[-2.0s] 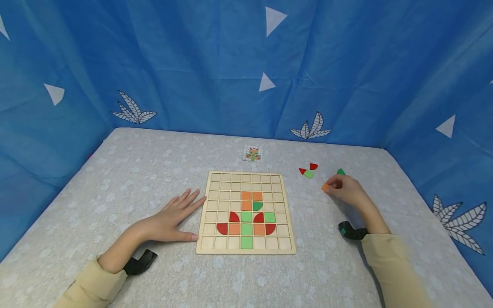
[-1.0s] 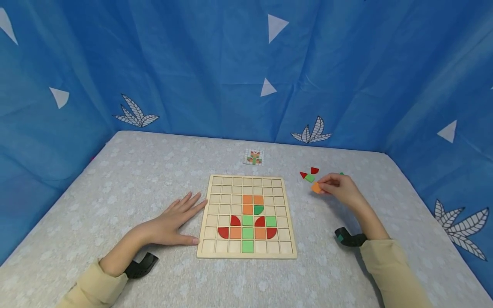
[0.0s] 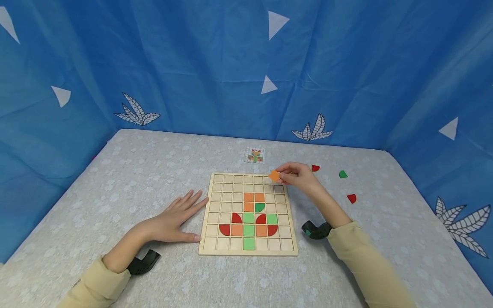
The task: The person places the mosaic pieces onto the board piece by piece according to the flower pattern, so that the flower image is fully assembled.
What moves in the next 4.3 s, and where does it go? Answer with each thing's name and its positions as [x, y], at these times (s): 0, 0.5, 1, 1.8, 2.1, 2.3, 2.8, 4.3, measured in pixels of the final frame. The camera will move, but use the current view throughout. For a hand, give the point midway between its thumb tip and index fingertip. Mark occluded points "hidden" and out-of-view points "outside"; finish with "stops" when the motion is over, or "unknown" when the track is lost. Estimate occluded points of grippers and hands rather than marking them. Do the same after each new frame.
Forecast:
orange square tile: [275, 176] [252, 184] [240, 190] [238, 197] stops
right hand: [278, 173] [254, 181] [241, 187] [239, 194] [238, 196] [238, 197] [238, 196] [312, 174]

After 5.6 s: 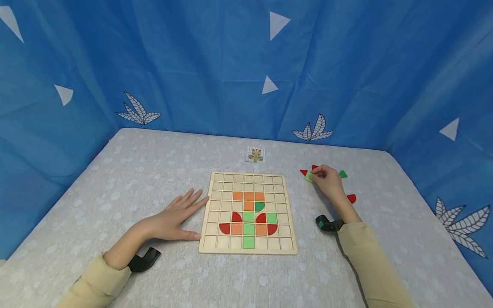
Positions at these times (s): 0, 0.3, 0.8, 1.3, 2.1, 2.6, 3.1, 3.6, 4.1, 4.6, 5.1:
light green square tile: [309, 177] [308, 178] [309, 176] [296, 171] [251, 184] [231, 202] [226, 209] [225, 213] stops
right hand: [313, 175] [313, 175] [313, 172] [298, 165] [254, 181] [233, 199] [227, 207] [226, 211] [225, 213] [225, 213] [236, 205]

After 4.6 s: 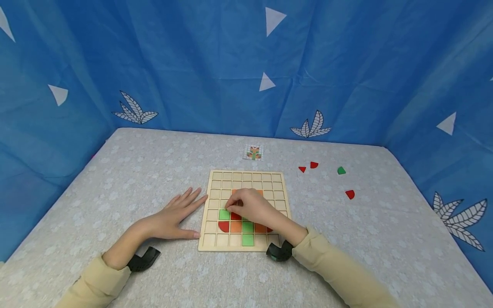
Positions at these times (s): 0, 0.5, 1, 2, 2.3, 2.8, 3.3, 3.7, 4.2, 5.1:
right hand: [224, 211] [235, 203] [261, 189] [296, 174] [318, 166] [327, 162] [354, 181] [351, 194] stops

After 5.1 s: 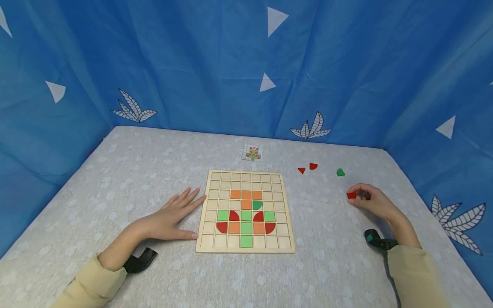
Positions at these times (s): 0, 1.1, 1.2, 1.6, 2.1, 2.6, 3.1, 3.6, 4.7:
red quarter-circle tile: [351, 196] [353, 196] [354, 196] [354, 192] [346, 190] [318, 184] [292, 180] [274, 177] [257, 186]
right hand: [351, 198] [353, 198] [353, 197] [351, 194] [345, 192] [319, 179] [289, 175] [275, 175] [257, 183]

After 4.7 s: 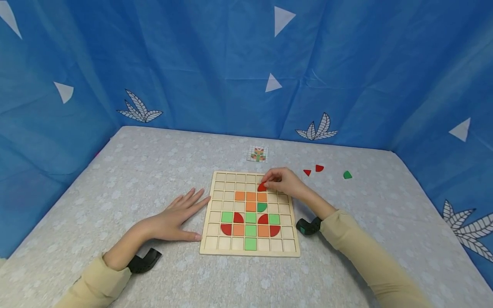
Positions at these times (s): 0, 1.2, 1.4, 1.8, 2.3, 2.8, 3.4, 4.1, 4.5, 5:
red quarter-circle tile: [320, 169] [320, 169] [320, 169] [320, 169] [320, 169] [318, 168] [319, 167] [320, 166] [318, 165] [313, 160]
right hand: [262, 184] [250, 190] [250, 188] [268, 179] [318, 159] [323, 164] [317, 168] [318, 167] [316, 165] [312, 158]

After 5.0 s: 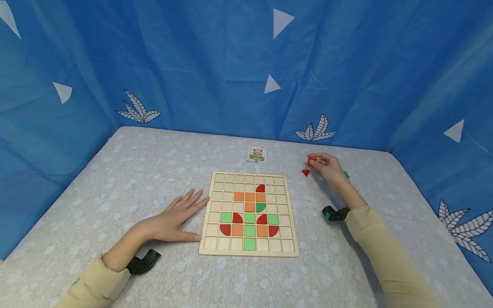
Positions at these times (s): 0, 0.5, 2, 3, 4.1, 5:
red quarter-circle tile: [312, 160] [291, 159] [239, 185] stops
right hand: [310, 158] [290, 157] [240, 180] [238, 183] [314, 166] [308, 174]

